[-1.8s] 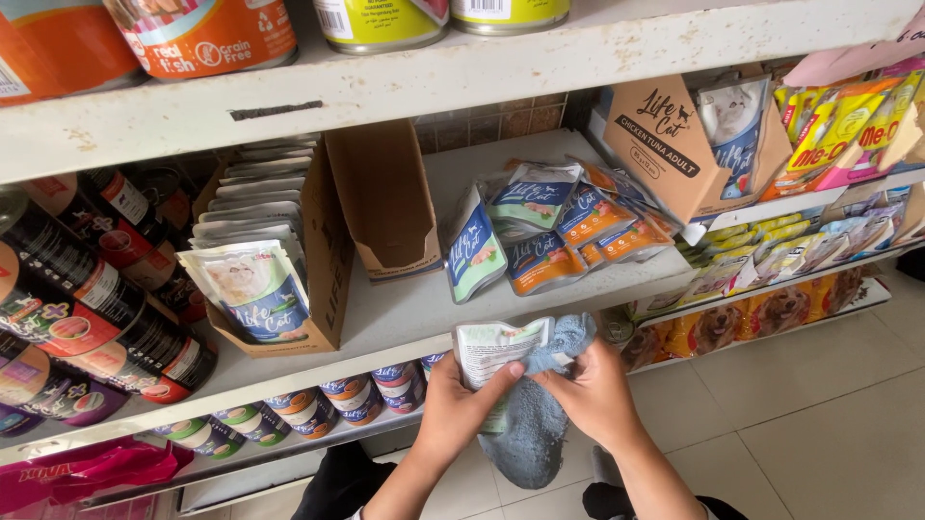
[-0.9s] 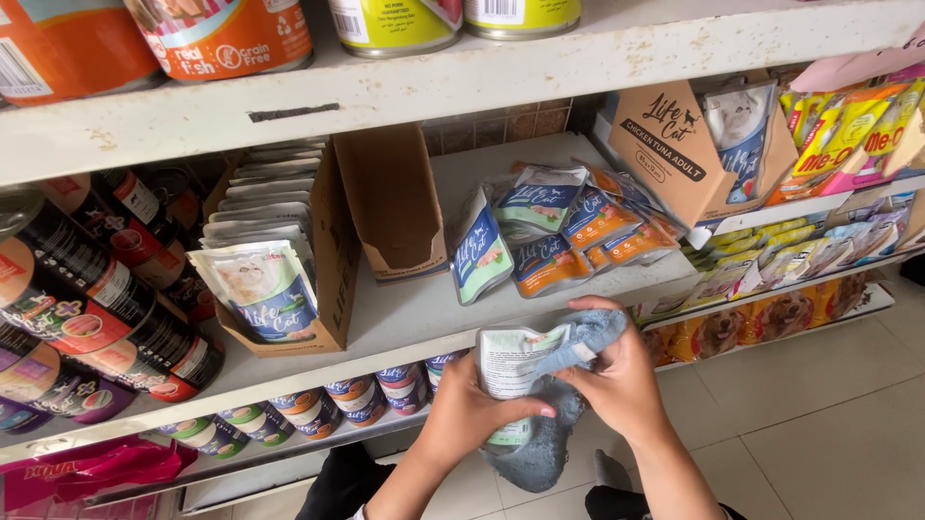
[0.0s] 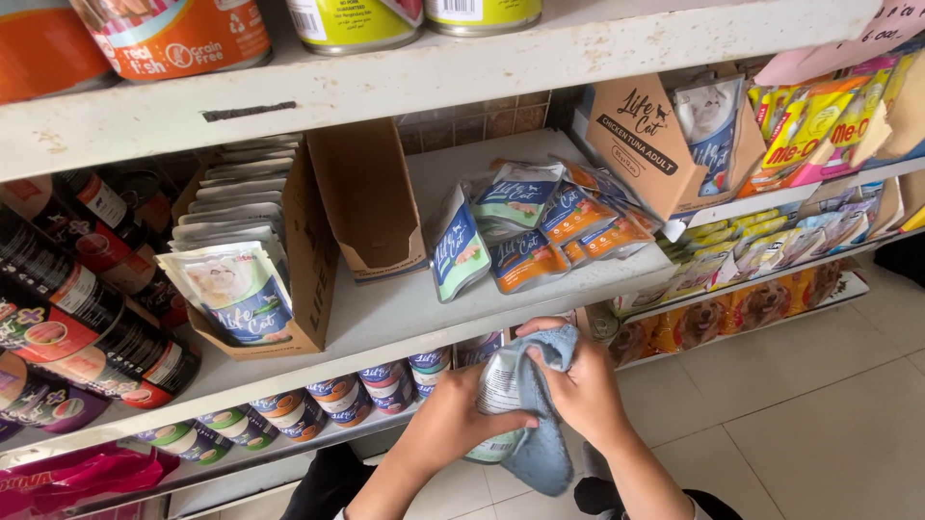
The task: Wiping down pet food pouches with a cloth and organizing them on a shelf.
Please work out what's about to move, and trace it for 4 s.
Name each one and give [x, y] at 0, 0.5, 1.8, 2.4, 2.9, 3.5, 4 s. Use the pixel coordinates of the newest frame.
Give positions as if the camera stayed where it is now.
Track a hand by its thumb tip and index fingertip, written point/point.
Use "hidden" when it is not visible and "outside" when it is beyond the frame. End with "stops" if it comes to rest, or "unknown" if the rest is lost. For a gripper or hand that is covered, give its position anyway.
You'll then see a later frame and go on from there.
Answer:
green and blue Life Cat pouch: [500, 402] [490, 389] [489, 436] [484, 432] [487, 405] [485, 387] [498, 392]
blue cleaning cloth: [543, 412] [536, 399] [532, 410] [519, 391] [535, 393] [524, 400] [538, 400]
left hand: [530, 427]/[498, 400] [492, 361]/[487, 363] [502, 388]/[491, 401] [494, 383]/[490, 391] [478, 360]/[472, 387] [459, 347]/[469, 371] [465, 342]/[479, 366]
right hand: [531, 354]/[523, 336] [528, 363]/[532, 311] [503, 374]/[521, 360] [510, 361]/[508, 345] [534, 374]/[529, 365] [517, 387]/[513, 364] [551, 375]/[525, 368]

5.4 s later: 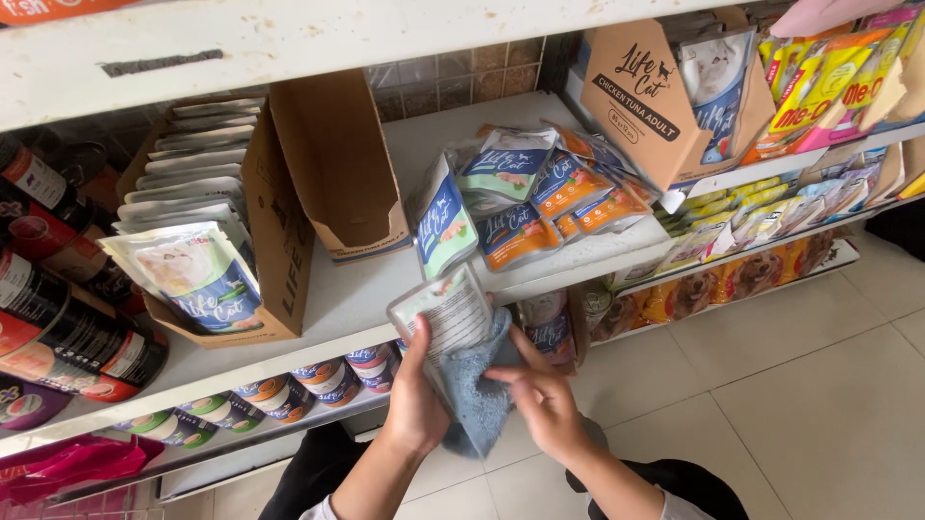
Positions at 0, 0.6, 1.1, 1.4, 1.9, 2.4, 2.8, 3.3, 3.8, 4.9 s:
green and blue Life Cat pouch: [451, 329] [479, 361] [484, 369] [494, 379] [495, 390] [493, 414] [499, 411] [491, 421] [478, 436] [477, 393]
blue cleaning cloth: [477, 387] [507, 413] [509, 408] [521, 408] [527, 413] [530, 424] [536, 404] [531, 400] [514, 402] [558, 348]
left hand: [421, 321]/[466, 300] [466, 346]/[504, 341] [472, 347]/[511, 353] [513, 373]/[527, 370] [524, 390]/[522, 393] [521, 409]/[508, 421] [526, 420]/[517, 409] [517, 441]/[507, 416] [504, 445]/[493, 427] [492, 401]/[494, 373]
right hand: [524, 385]/[486, 379] [510, 379]/[523, 367] [520, 378]/[539, 350] [532, 368]/[554, 343] [535, 367]/[559, 354] [539, 385]/[555, 371] [540, 365]/[543, 336] [526, 357]/[523, 335] [499, 379]/[508, 333] [546, 348]/[542, 326]

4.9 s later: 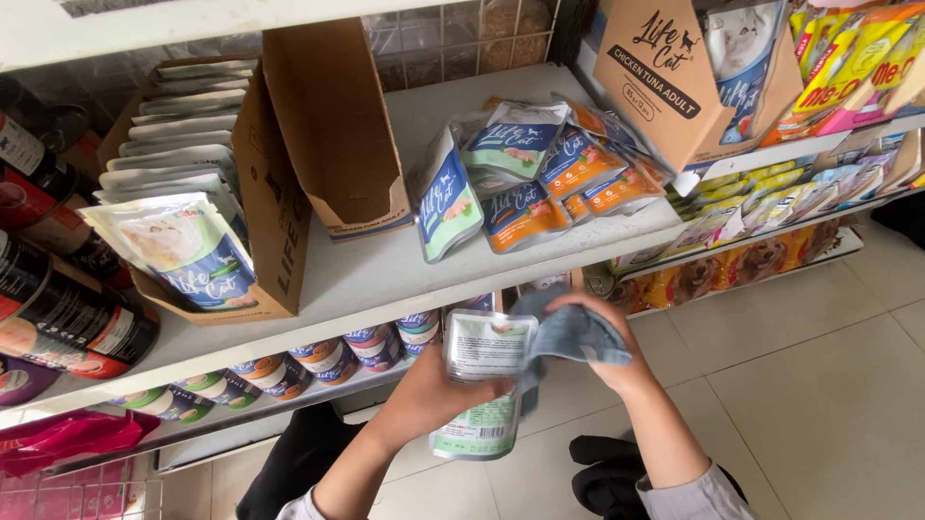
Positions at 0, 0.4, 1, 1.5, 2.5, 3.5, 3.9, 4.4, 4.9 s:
green and blue Life Cat pouch: [483, 384] [488, 399] [505, 418] [485, 407] [469, 344] [509, 362] [473, 370] [463, 342] [465, 341]
blue cleaning cloth: [567, 339] [565, 345] [533, 375] [538, 368] [550, 333] [577, 342] [544, 368] [526, 404] [520, 374]
left hand: [499, 393]/[501, 364] [502, 419]/[497, 397] [516, 429]/[490, 417] [497, 419]/[469, 408] [482, 347]/[462, 347] [486, 345]/[467, 307] [449, 331]/[471, 340] [452, 341]/[476, 332] [407, 360]/[470, 320]
right hand: [553, 339]/[551, 317] [559, 406]/[560, 400] [516, 390]/[510, 359] [521, 373]/[507, 334] [571, 315]/[554, 291] [524, 370]/[531, 325] [496, 390]/[495, 352] [510, 369]/[507, 344] [483, 453]/[445, 406]

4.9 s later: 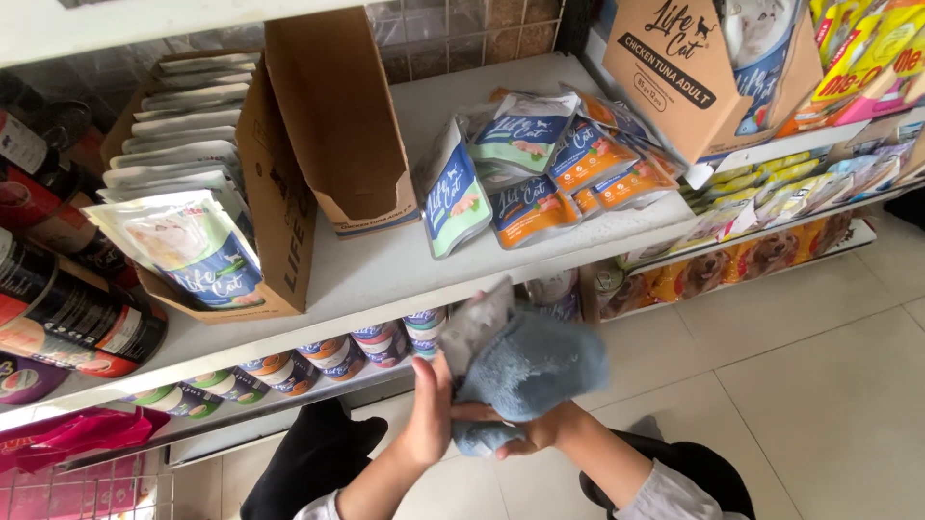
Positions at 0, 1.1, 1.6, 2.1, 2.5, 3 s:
green and blue Life Cat pouch: [474, 339] [476, 365] [473, 376] [482, 382] [461, 355] [459, 352]
blue cleaning cloth: [529, 373] [530, 368] [531, 367] [539, 366] [515, 381] [509, 373]
left hand: [416, 359]/[479, 318] [465, 361]/[498, 350] [444, 350]/[496, 357] [454, 355]/[499, 352] [428, 348]/[463, 295] [425, 348]/[482, 310]
right hand: [492, 452]/[453, 404] [491, 416]/[488, 366] [505, 438]/[502, 355] [522, 442]/[518, 352] [493, 455]/[465, 394] [471, 431]/[457, 406]

